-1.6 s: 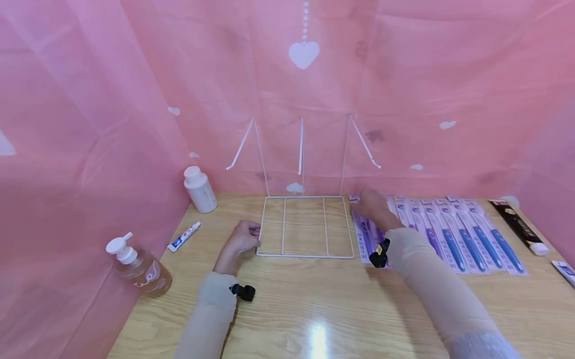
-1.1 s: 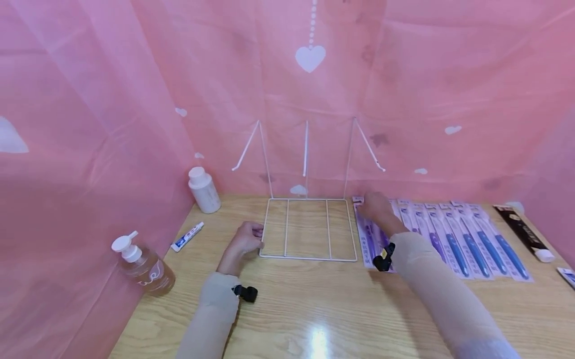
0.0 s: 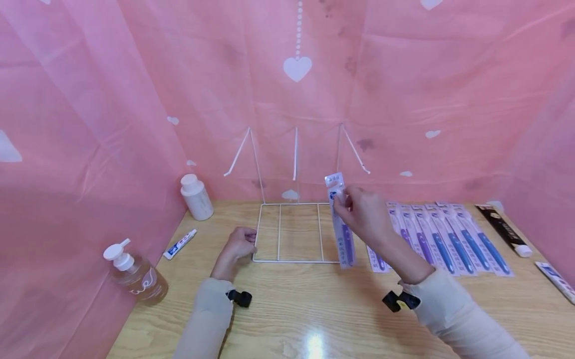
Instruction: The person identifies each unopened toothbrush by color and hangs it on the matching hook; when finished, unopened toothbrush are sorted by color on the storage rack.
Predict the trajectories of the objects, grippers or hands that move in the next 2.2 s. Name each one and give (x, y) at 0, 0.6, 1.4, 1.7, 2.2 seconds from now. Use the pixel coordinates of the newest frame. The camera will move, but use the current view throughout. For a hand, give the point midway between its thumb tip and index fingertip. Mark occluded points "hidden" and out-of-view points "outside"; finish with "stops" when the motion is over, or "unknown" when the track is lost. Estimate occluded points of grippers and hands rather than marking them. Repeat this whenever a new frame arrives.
packaged purple toothbrush: (341, 221) (315, 219) (299, 213) (300, 201) (298, 180)
right hand: (349, 203) (325, 203) (309, 197) (308, 186) (307, 162)

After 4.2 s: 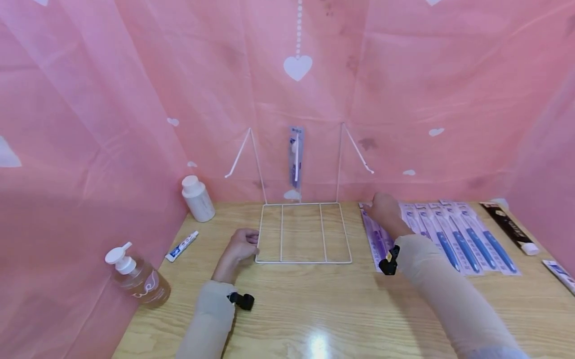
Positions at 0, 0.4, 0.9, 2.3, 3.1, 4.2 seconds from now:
packaged purple toothbrush: (374, 239) (374, 239) (374, 236) (322, 216) (305, 213) (300, 169)
right hand: (379, 209) (378, 213) (381, 210) (329, 198) (311, 192) (309, 154)

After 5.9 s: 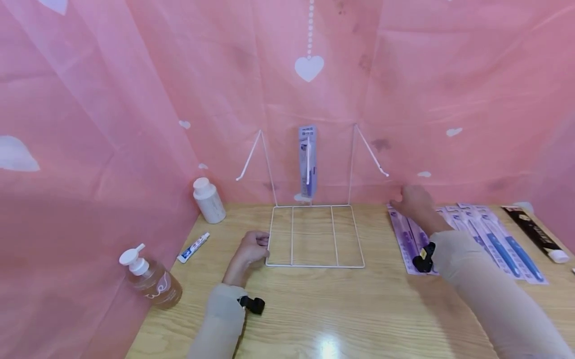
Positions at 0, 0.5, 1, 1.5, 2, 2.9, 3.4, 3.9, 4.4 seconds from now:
packaged purple toothbrush: (404, 240) (403, 239) (405, 235) (377, 223) (351, 216) (322, 222) (321, 219) (311, 198) (307, 176)
right hand: (406, 202) (407, 217) (411, 209) (380, 199) (358, 196) (330, 205) (327, 201) (319, 180) (320, 160)

